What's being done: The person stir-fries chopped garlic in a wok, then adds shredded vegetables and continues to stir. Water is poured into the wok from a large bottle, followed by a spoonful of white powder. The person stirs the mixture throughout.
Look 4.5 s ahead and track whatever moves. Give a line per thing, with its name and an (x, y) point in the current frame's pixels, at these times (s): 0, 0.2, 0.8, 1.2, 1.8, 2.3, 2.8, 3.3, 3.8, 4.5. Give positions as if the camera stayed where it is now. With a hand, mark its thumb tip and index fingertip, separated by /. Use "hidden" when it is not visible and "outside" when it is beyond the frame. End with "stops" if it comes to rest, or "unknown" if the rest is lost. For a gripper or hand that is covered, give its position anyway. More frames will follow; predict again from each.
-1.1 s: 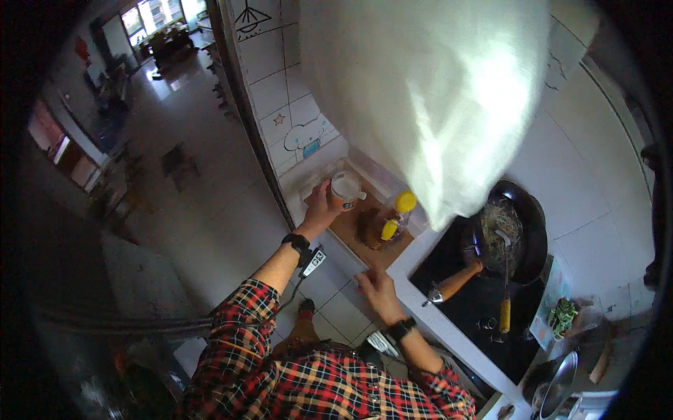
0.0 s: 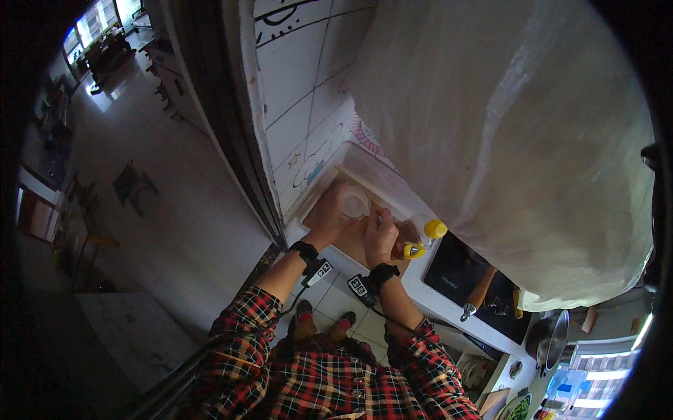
white plastic spoon: (363, 211) (363, 211) (364, 210) (364, 224) (424, 312) (511, 336) (551, 230) (546, 206) (550, 226) (416, 296)
left hand: (360, 218)/(349, 185) (359, 217)/(349, 186) (362, 221)/(352, 186) (355, 221)/(342, 184) (309, 279)/(316, 263) (346, 310)/(350, 299) (359, 318)/(360, 307) (355, 321)/(357, 310) (364, 314)/(363, 303) (350, 314)/(354, 301)
right hand: (372, 212)/(375, 212) (373, 213)/(375, 212) (380, 216)/(376, 216) (390, 238)/(382, 237) (442, 326)/(436, 322) (517, 353)/(514, 350) (561, 240)/(557, 239) (556, 211)/(551, 212) (559, 233)/(555, 234) (456, 312)/(440, 302)

